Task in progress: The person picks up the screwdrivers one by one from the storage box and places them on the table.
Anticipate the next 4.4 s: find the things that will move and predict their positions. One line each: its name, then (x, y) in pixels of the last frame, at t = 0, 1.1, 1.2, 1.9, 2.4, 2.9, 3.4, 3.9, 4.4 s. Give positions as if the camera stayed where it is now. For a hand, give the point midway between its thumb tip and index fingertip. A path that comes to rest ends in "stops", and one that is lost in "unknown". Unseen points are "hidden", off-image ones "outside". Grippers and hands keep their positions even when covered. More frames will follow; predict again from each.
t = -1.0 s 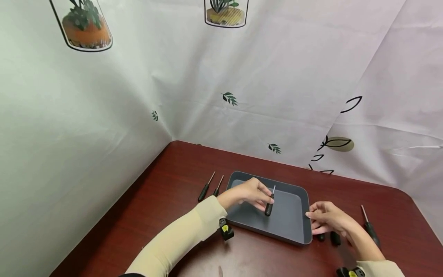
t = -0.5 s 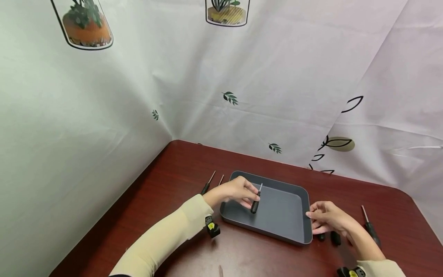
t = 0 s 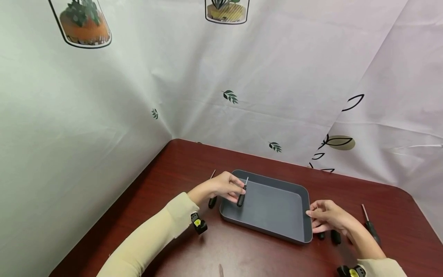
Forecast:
small black-handled screwdriver: (242, 195) (212, 183) (211, 182) (202, 178) (200, 179) (198, 181) stops
left hand: (243, 193) (210, 177) (208, 176) (199, 173) (196, 174) (195, 176) (196, 179) stops

